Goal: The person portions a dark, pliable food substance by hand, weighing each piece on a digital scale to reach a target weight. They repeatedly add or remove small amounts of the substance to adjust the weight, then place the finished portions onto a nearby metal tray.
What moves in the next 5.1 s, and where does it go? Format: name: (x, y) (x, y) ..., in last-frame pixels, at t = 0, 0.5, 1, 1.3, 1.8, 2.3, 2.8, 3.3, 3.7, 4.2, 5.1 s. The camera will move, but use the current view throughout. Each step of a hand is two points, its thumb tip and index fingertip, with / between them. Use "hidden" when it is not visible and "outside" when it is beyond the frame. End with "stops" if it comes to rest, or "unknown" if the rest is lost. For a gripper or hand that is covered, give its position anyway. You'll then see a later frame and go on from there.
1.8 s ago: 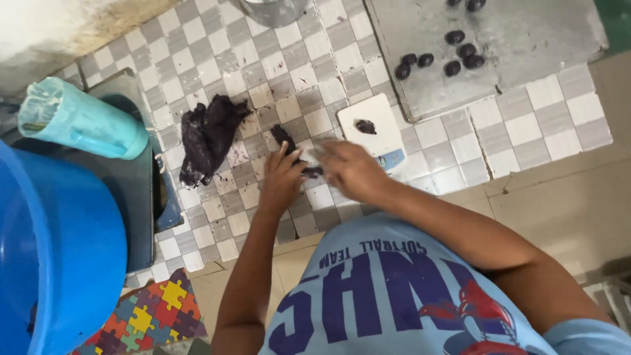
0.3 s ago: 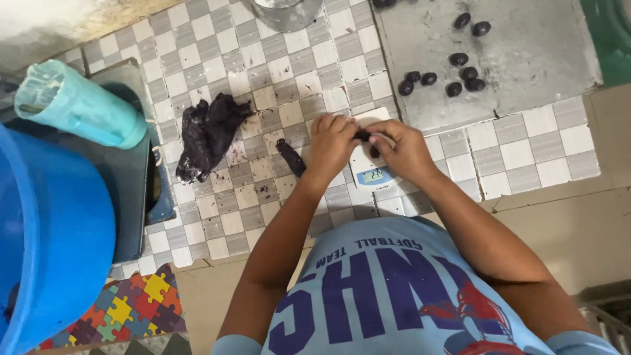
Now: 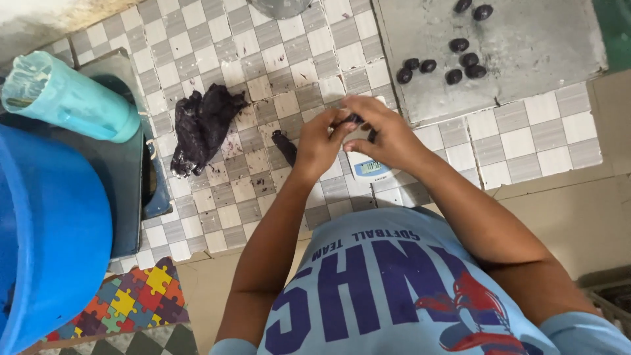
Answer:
small dark purple dough portion: (373, 136) (373, 136) (373, 136) (373, 136) (373, 136) (380, 127) (385, 137) (376, 138) (371, 138) stops
small dark purple dough portion: (353, 118) (403, 98) (379, 113) (369, 124) (375, 115) (360, 124) (360, 124) (360, 124) (359, 124) (361, 116) hidden
left hand: (355, 124)/(348, 118) (318, 137)/(322, 129) (335, 140)/(333, 134) (359, 139)/(356, 131) (325, 131)/(328, 125) (328, 141)/(332, 135) (371, 128)/(374, 137) (372, 178)/(374, 182) (375, 189)/(377, 188) (325, 162)/(327, 151) (352, 138)/(351, 136)
right hand: (346, 143)/(345, 98) (398, 105)/(389, 89) (366, 114)/(360, 108) (354, 127)/(351, 114) (358, 119)/(358, 109) (375, 139)/(375, 127) (368, 147)/(369, 125) (431, 92)/(417, 101) (364, 136)/(365, 135) (351, 125)/(348, 112) (342, 147)/(335, 130)

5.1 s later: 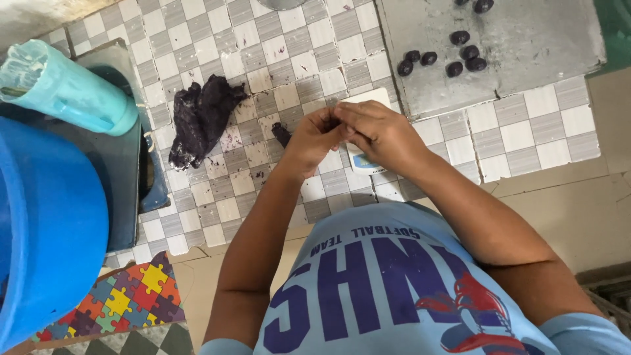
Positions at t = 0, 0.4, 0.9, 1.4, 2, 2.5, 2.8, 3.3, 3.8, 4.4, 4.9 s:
small dark purple dough portion: (367, 127) (367, 127) (375, 115) (375, 127) (371, 130) (367, 132) (366, 138) hidden hidden (370, 122) (372, 123)
small dark purple dough portion: hidden hidden (355, 109) (355, 109) (355, 109) (355, 109) (355, 109) (357, 109) (349, 121) (354, 111) (359, 103)
left hand: (353, 125)/(351, 124) (319, 125)/(318, 119) (339, 121)/(341, 119) (364, 122)/(365, 126) (318, 124)/(328, 128) (360, 128)/(364, 137) (360, 135)/(360, 138) (321, 137)/(323, 128) (343, 118)/(345, 122) (310, 124)/(317, 117) (314, 134)/(313, 120)
right hand: (343, 134)/(337, 116) (354, 113)/(351, 89) (373, 124)/(370, 109) (362, 135)/(359, 119) (454, 75)/(427, 114) (352, 148)/(355, 125) (355, 145)/(349, 127) (356, 124)/(358, 105) (339, 137)/(336, 111) (419, 73)/(405, 80) (366, 130)/(373, 101)

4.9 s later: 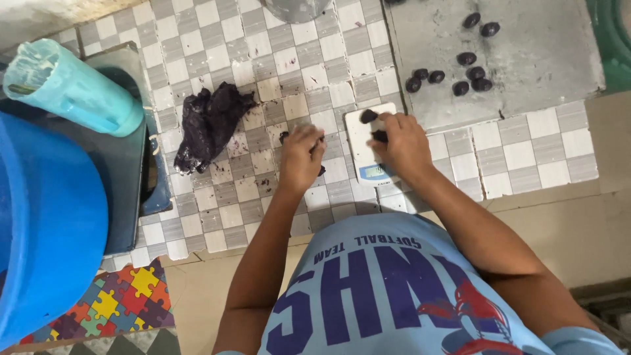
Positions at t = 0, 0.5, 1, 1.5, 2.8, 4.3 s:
small dark purple dough portion: (380, 136) hidden hidden hidden (483, 37) (483, 37)
small dark purple dough portion: (369, 115) (369, 115) (369, 115) (373, 114) hidden (508, 56)
left hand: (322, 145)/(321, 131) (391, 107)/(415, 95) (437, 174)/(443, 105) (376, 126)/(370, 114) (311, 146)/(322, 131) (322, 184)/(319, 167)
right hand: (373, 143)/(381, 115) (372, 177)/(362, 109) (425, 147)/(414, 125) (476, 80)/(493, 54) (488, 61)/(525, 15) (401, 128)/(404, 102)

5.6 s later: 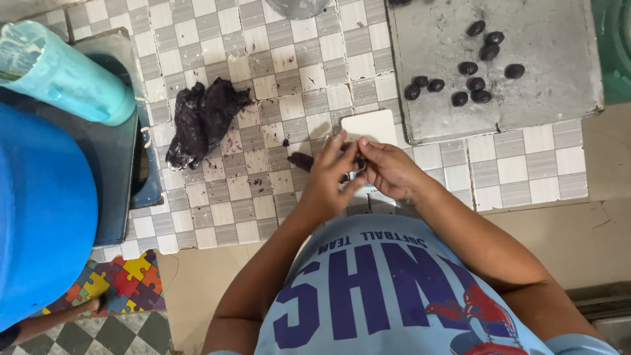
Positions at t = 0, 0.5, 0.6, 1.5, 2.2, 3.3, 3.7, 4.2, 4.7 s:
dark purple dough log: (304, 162) (315, 167) stops
small dark purple dough portion: (359, 158) (376, 140) (373, 147) (357, 159) (366, 145) (372, 128) (372, 126) hidden hidden
left hand: (365, 178)/(357, 142) (340, 187)/(340, 173) (342, 183)/(340, 175) (347, 164)/(341, 163) (296, 162)/(294, 160) (332, 154)/(319, 138) (323, 150)/(310, 134) (369, 116)/(352, 114) (330, 119)/(397, 105)
right hand: (361, 141)/(348, 148) (383, 126)/(367, 127) (380, 131)/(364, 135) (360, 159)/(350, 151) (386, 139)/(378, 127) (381, 145)/(376, 120) (387, 138)/(385, 114) (328, 186)/(314, 157) (349, 188)/(335, 130)

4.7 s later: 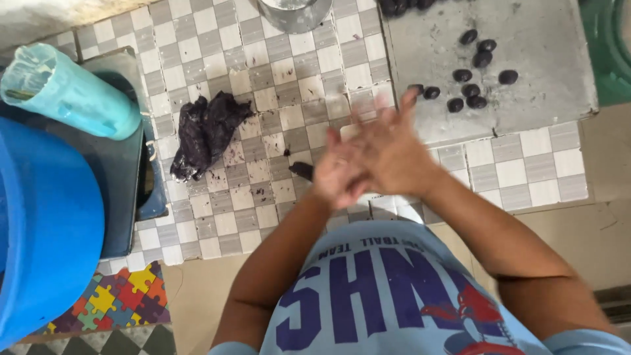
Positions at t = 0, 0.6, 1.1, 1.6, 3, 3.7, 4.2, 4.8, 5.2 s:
dark purple dough log: (304, 171) (304, 171) (317, 180) (315, 177) (273, 171) (300, 156) (286, 128) (323, 162) (307, 175)
small dark purple dough portion: hidden (372, 157) (376, 158) (373, 159) (378, 119) (422, 104) stops
left hand: (325, 131)/(390, 116) (378, 166)/(379, 152) (316, 172)/(314, 162) (318, 182)/(311, 171) (307, 151)/(304, 110) (334, 154)/(307, 123) (315, 127)/(291, 105) (327, 165)/(324, 160) (317, 159)/(310, 143)
right hand: (346, 197)/(331, 142) (367, 171)/(368, 148) (374, 166)/(371, 145) (396, 160)/(392, 140) (419, 94)/(376, 95) (464, 112)/(448, 91) (393, 128)/(389, 103) (339, 162)/(333, 153) (365, 163)/(355, 148)

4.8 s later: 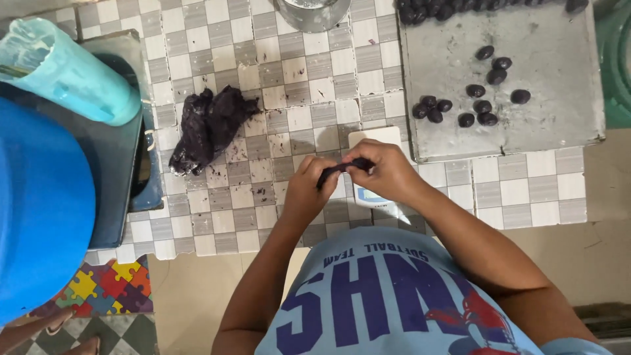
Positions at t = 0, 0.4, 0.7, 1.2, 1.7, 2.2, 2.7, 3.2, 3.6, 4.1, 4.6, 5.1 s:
dark purple dough log: (337, 170) (321, 183) (348, 184) (318, 194) (295, 202) stops
small dark purple dough portion: hidden hidden (379, 158) (378, 154) (384, 149) (382, 163) (387, 160) (387, 160) (385, 154) (396, 163) (409, 156) hidden
small dark purple dough portion: hidden hidden hidden hidden hidden hidden (415, 153) (392, 150) (377, 147) (377, 147) (377, 147) (378, 153)
left hand: (337, 172)/(335, 165) (329, 166)/(322, 148) (363, 177)/(345, 131) (308, 177)/(306, 174) (330, 183)/(327, 171) (368, 165)/(367, 168) (347, 153)/(351, 156) (332, 166)/(334, 162) (342, 173)/(340, 173) (386, 154)/(383, 170) (332, 240)/(357, 242) outside
right hand: (351, 170)/(346, 160) (377, 172)/(368, 157) (378, 173)/(374, 167) (375, 146)/(378, 130) (384, 161)/(387, 131) (385, 171)/(390, 140) (398, 158)/(394, 148) (415, 135)/(406, 141) (386, 164)/(387, 133) (382, 171)/(384, 156) (409, 148)/(409, 138) (370, 158)/(375, 147)

